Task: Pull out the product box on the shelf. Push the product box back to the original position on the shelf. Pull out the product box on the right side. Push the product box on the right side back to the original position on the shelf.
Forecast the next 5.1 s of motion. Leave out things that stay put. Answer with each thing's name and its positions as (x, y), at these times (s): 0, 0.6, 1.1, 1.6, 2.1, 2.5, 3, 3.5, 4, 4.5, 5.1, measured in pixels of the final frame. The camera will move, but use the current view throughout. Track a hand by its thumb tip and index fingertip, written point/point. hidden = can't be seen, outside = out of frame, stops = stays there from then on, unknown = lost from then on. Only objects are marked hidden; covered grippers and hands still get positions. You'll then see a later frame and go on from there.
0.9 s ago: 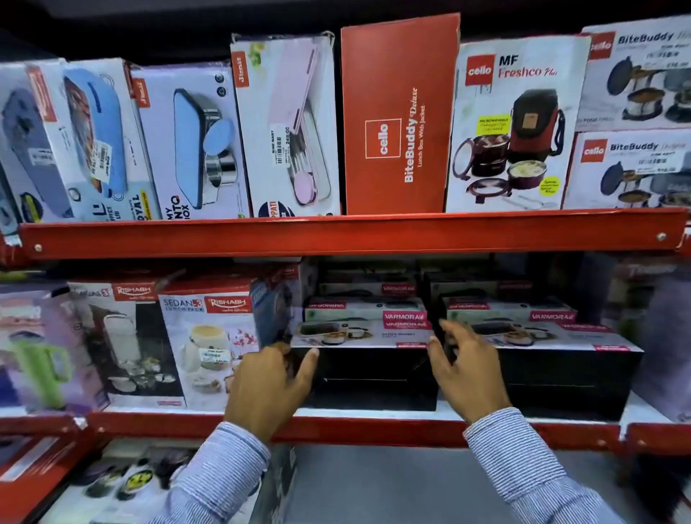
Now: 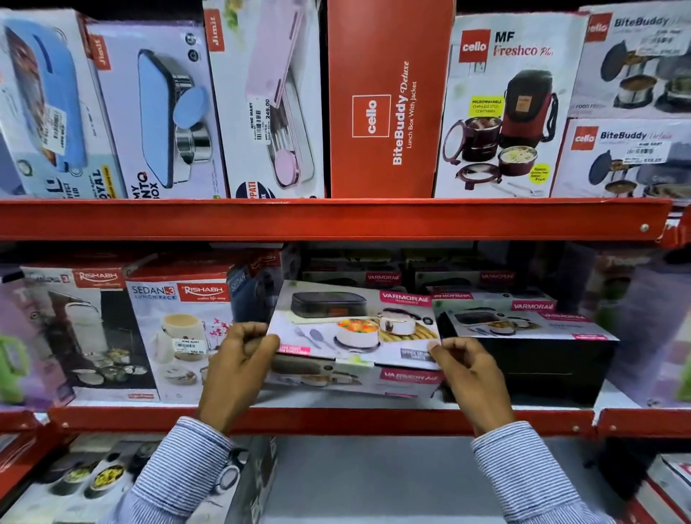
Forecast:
white and pink Varmora lunch box carton: (354, 338) (351, 352) stops
white and pink Varmora lunch box carton: (531, 357) (531, 357) (531, 357) (531, 357) (531, 357) (529, 353) (558, 355) (526, 330) (516, 352) (518, 356) (522, 356)
left hand: (280, 334)/(273, 331) (278, 384)/(277, 347) (285, 385)/(275, 358) (293, 372)/(280, 354) (459, 361)/(446, 359) (501, 344)/(455, 337) (506, 315)/(482, 343) (478, 361)/(461, 333) (473, 384)/(445, 357) (469, 378)/(449, 360) (473, 381)/(456, 369)
right hand: (430, 342)/(434, 346) (414, 380)/(427, 348) (412, 386)/(424, 356) (439, 389)/(444, 369) (588, 382)/(594, 369) (619, 335)/(610, 340) (652, 319)/(629, 338) (608, 364)/(609, 341) (598, 387)/(602, 360) (599, 392)/(591, 361) (606, 398)/(600, 362)

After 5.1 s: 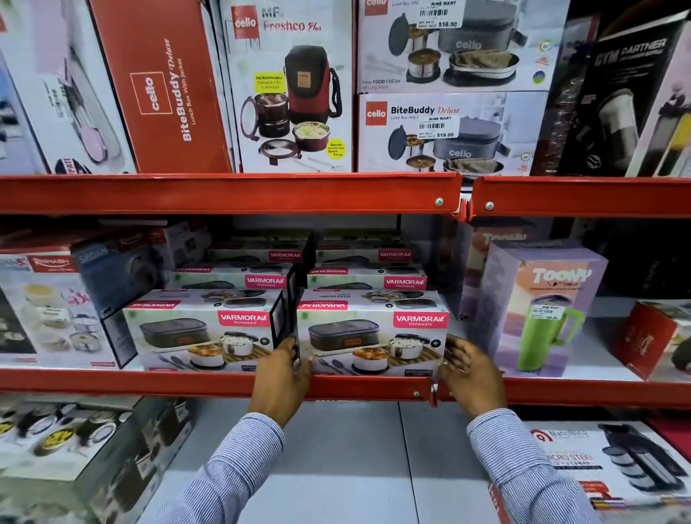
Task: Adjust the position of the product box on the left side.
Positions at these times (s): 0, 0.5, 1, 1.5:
left hand: (312, 355)/(304, 344) (188, 376)/(186, 368) (141, 360)/(137, 344) (136, 358)/(141, 355)
right hand: (438, 373)/(446, 339) (337, 375)/(337, 364) (259, 368)/(282, 342) (260, 371)/(279, 346)

